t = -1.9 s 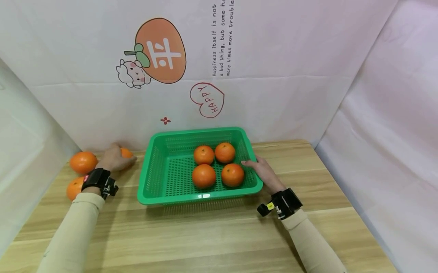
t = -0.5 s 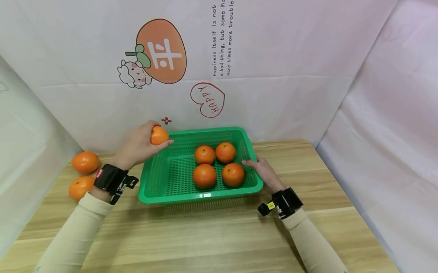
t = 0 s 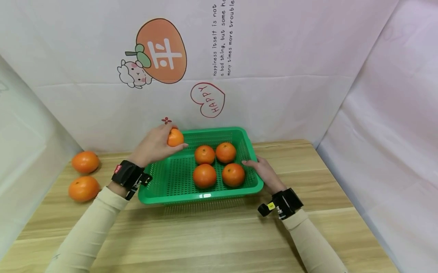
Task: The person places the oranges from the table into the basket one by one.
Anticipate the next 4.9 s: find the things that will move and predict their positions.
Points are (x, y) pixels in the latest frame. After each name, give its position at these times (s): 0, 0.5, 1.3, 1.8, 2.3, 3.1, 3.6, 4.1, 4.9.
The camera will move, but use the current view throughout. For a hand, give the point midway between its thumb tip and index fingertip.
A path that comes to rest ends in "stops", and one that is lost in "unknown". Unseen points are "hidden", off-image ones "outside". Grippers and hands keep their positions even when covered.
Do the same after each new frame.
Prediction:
orange: (174, 138) (179, 142) (181, 154) (181, 156) (181, 158) stops
left hand: (187, 139) (192, 142) (193, 153) (193, 153) (193, 153) (191, 153) (187, 144) (170, 133) (109, 150)

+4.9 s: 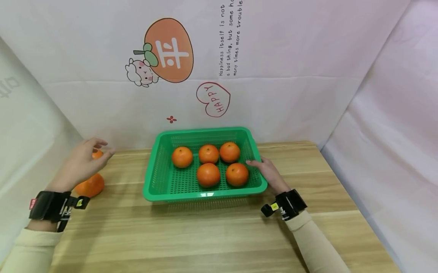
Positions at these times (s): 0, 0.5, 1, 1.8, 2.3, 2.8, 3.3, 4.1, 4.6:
orange: (90, 185) (90, 185) (90, 185) (91, 184) (91, 184) (99, 178) (114, 162) (152, 155) (170, 158)
left hand: (116, 148) (106, 169) (102, 176) (105, 182) (104, 182) (114, 176) (130, 161) (166, 155) (184, 159)

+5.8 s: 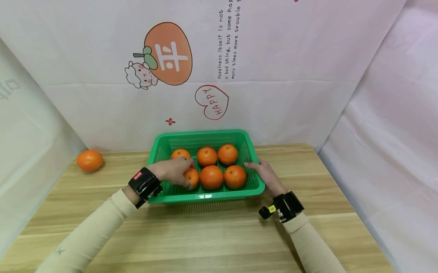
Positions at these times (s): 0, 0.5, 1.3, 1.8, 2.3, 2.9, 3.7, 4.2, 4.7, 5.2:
left hand: (197, 179) (193, 180) (193, 174) (192, 176) (190, 177) (190, 169) (176, 151) (156, 141) (142, 140) (122, 149)

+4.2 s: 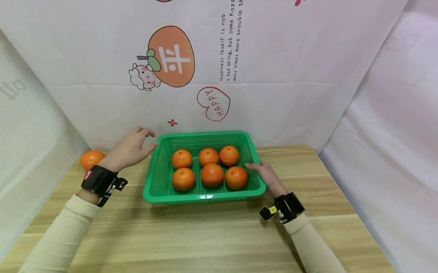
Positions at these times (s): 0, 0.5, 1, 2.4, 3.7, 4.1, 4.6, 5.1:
orange: (92, 161) (92, 161) hidden (84, 163) (81, 166) (83, 166) (102, 154) (117, 145)
left hand: (159, 141) (144, 141) (125, 149) (92, 165) (89, 166) (91, 164) (112, 152) (128, 145)

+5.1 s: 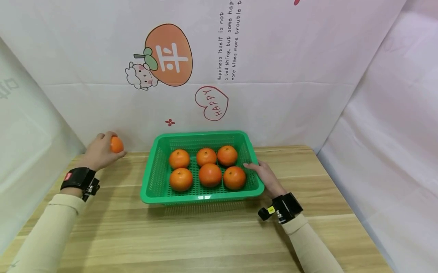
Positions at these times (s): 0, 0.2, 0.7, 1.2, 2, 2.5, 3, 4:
orange: (114, 145) (119, 141) (140, 138) (160, 139) (188, 148) (192, 155) (192, 157) hidden
left hand: (125, 144) (131, 141) (151, 137) (172, 140) (201, 150) (204, 159) (205, 162) unknown

